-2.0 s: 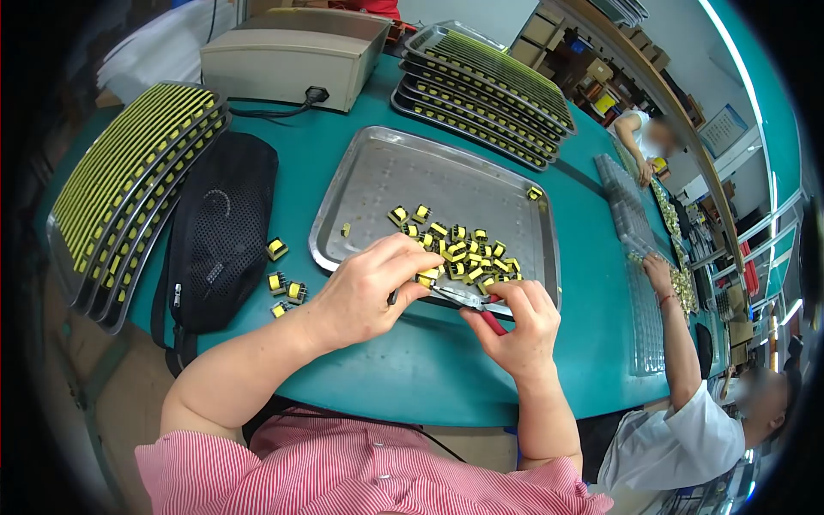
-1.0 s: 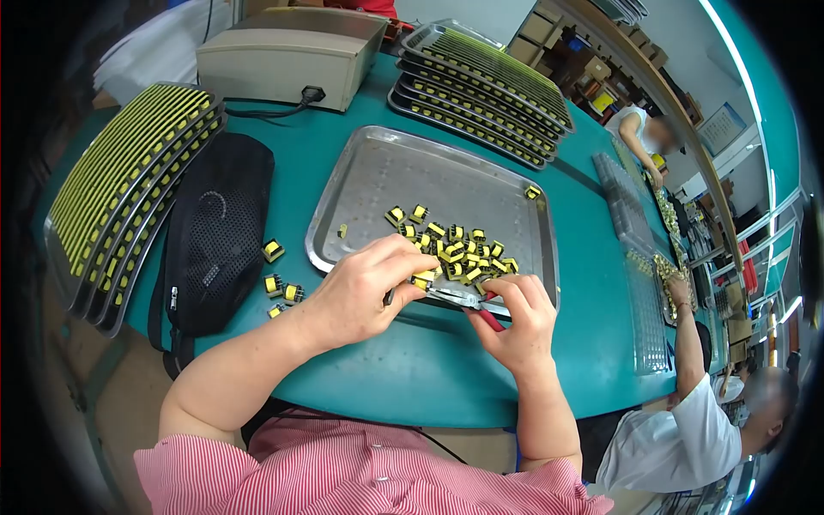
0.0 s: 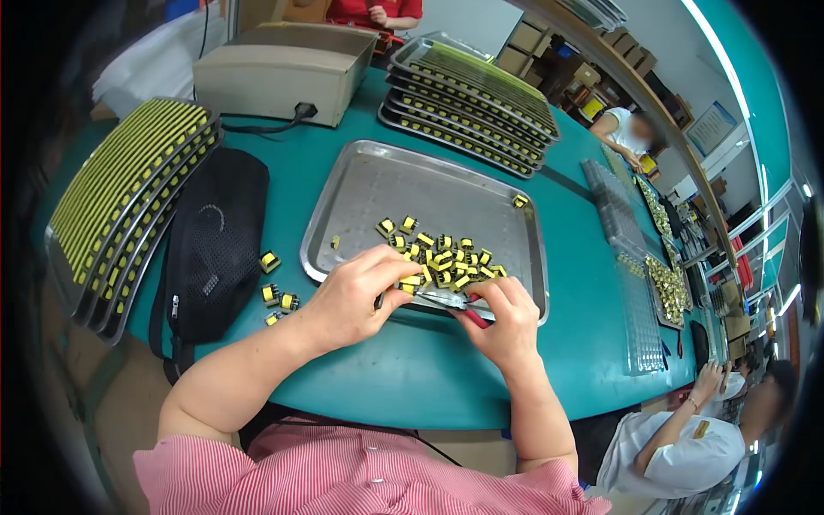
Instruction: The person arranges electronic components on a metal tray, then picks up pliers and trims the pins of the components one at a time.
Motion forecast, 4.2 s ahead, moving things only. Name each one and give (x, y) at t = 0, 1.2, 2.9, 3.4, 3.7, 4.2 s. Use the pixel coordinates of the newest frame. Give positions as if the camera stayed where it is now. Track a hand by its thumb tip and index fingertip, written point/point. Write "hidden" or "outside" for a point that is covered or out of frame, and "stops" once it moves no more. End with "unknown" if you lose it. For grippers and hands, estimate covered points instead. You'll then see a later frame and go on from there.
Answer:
red-handled needle-nose pliers: (458, 303) (535, 285) hidden (521, 279) (545, 254) (497, 265)
small yellow and black transformer: (411, 283) (512, 195) stops
left hand: (402, 297)/(417, 270) (509, 201)/(512, 191) (514, 206)/(516, 193) (509, 202)/(513, 178) (459, 206)/(462, 189) (386, 230)/(387, 214)
right hand: (463, 310)/(476, 293) (531, 299)/(542, 282) unknown

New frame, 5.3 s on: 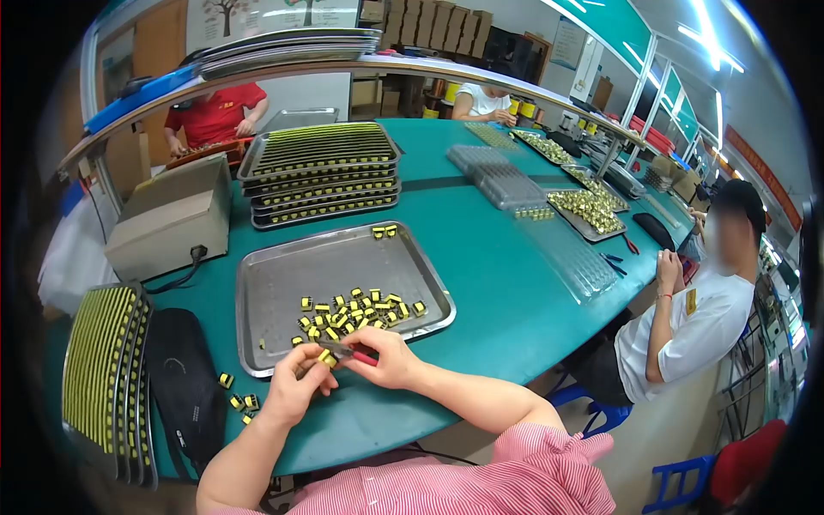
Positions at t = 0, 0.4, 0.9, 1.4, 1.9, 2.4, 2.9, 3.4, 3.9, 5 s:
red-handled needle-nose pliers: (348, 353) (358, 345) (354, 353) (349, 358) (353, 344) (360, 334) (355, 349) stops
small yellow and black transformer: (327, 359) (343, 368) (342, 369) (336, 369) (348, 367) (324, 354) (313, 350) (309, 352) (311, 352) (317, 346)
small brown pin gauge board: hidden (317, 376) (315, 377) (313, 378) (316, 382) (300, 371) (291, 367) stops
left hand: (326, 366)/(327, 351) (334, 375)/(339, 354) (334, 375)/(345, 359) (347, 384)/(323, 364) (344, 381)/(336, 365) (322, 368)/(312, 349) (316, 363)/(301, 344) (313, 362)/(296, 345) (316, 364)/(299, 348) (316, 362)/(309, 341)
right hand: (346, 362)/(344, 345) (351, 355)/(350, 338) (350, 366)/(344, 344) (345, 377)/(343, 365) (348, 363)/(345, 368) (352, 352)/(357, 347) (353, 359)/(359, 341) stops

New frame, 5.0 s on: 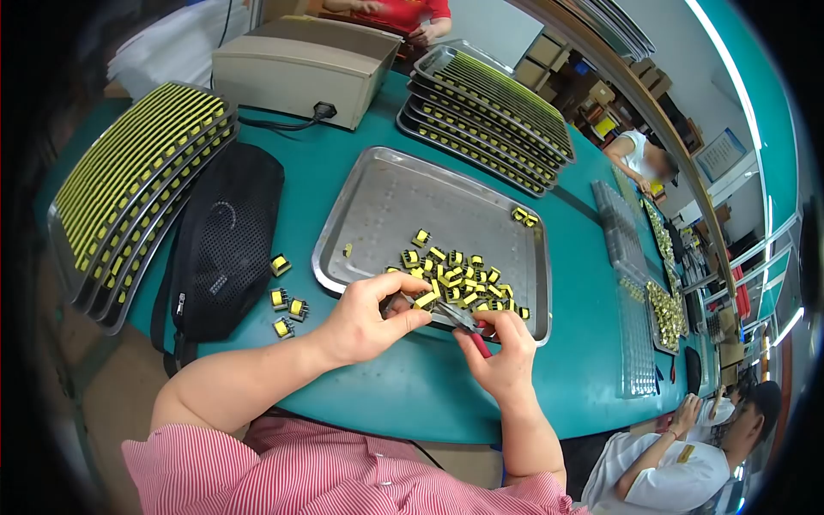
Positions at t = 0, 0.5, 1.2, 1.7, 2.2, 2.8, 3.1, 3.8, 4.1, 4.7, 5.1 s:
red-handled needle-nose pliers: (469, 324) (469, 325) (466, 327) (465, 329) (463, 321) (468, 322) (484, 321) (432, 382) (425, 383) (411, 388) (410, 391)
small yellow and black transformer: (426, 299) (424, 300) (422, 303) (420, 307) (420, 297) (429, 303) (450, 337) (418, 354) (417, 353) (411, 357) (411, 365)
small brown pin gauge board: (389, 305) (390, 305) (389, 310) (388, 315) (388, 305) (392, 311) (409, 338) (401, 345) (401, 345) hidden hidden
left hand: (423, 319)/(426, 290) (421, 319)/(422, 291) (425, 323)/(422, 292) (425, 328)/(419, 297) (421, 315)/(418, 291) (424, 324)/(431, 295) (436, 351)/(460, 322) (402, 283)/(436, 300) (403, 288)/(434, 300) (411, 302)/(434, 302) (415, 315)/(444, 310)
right hand: (459, 334)/(478, 319) (461, 334)/(481, 320) (458, 336)/(478, 324) (462, 334)/(479, 326) (458, 331)/(473, 315) (454, 337)/(459, 322) (469, 341)/(443, 333) (434, 369)/(432, 347) (431, 371)/(430, 348) (421, 375)/(421, 353) (422, 378)/(421, 354)

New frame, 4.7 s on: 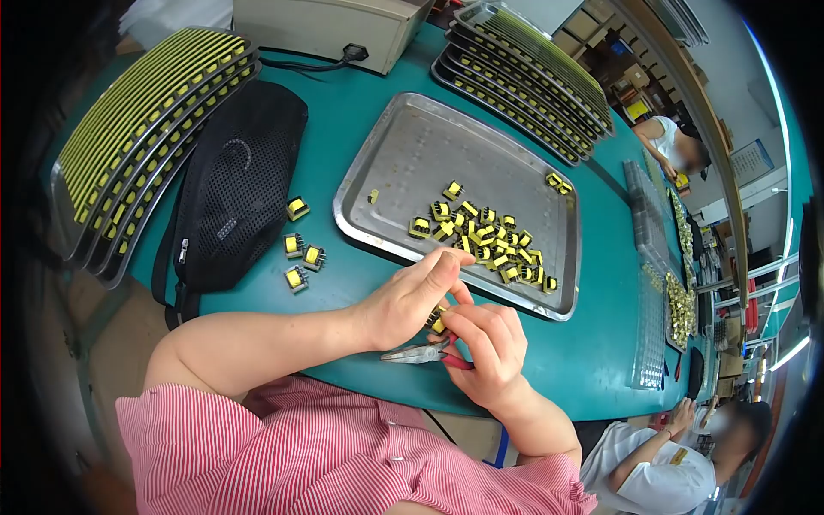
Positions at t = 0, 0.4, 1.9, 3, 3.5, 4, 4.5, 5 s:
red-handled needle-nose pliers: (434, 354) (433, 357) (431, 344) (526, 292) (525, 295) (524, 320) (580, 325) (562, 330)
small yellow and black transformer: (438, 319) (438, 329) (435, 322) (480, 285) (468, 249) (501, 186) (547, 171) (545, 173)
left hand: (446, 257)/(466, 260) (451, 272)/(477, 270) (457, 265)/(474, 277) (478, 310)/(474, 278) (475, 270)/(469, 237) (497, 203)/(497, 181) (541, 178)/(545, 164) (540, 177)/(544, 167)
right hand: (445, 340)/(450, 316) (446, 343)/(451, 318) (434, 347)/(440, 314) (504, 299)/(498, 268) (505, 301)/(510, 274) (531, 319)/(550, 300) (572, 312)/(601, 294) (560, 328)/(592, 306)

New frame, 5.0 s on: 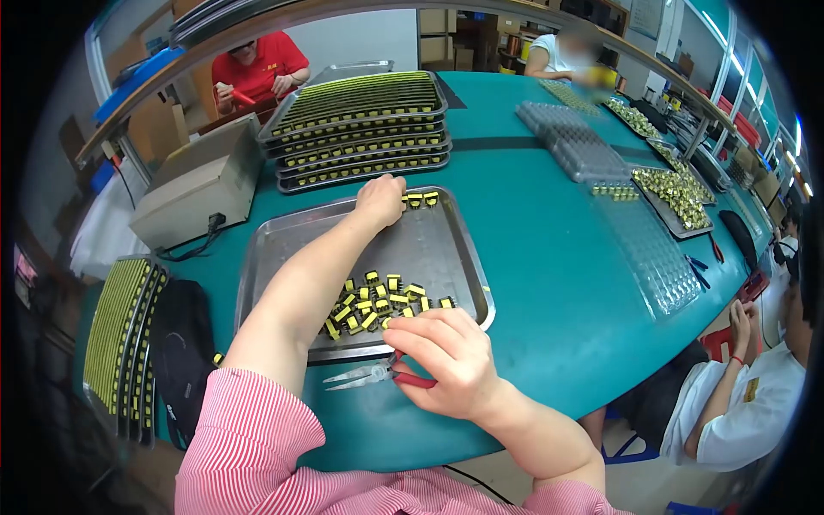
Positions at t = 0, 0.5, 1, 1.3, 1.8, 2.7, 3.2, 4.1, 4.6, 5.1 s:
red-handled needle-nose pliers: (384, 373) (387, 363) (390, 342) (376, 358) (294, 357) (321, 353) stops
small yellow and black transformer: (294, 332) (294, 332) (292, 330) (295, 323) (290, 360) (273, 347) stops
left hand: (400, 208)/(398, 196) (366, 219)/(364, 198) (290, 345)/(288, 322) (292, 339)/(289, 319) (267, 359)/(289, 354) (267, 365)/(269, 342) (273, 367)/(268, 343) (272, 372)/(264, 346) (273, 366)/(270, 341) (265, 362)/(276, 336)
right hand: (406, 366)/(394, 336) (399, 362)/(387, 337) (397, 347)/(385, 326) (384, 357)/(369, 339) (290, 371)/(287, 344) (321, 363)/(328, 349) stops

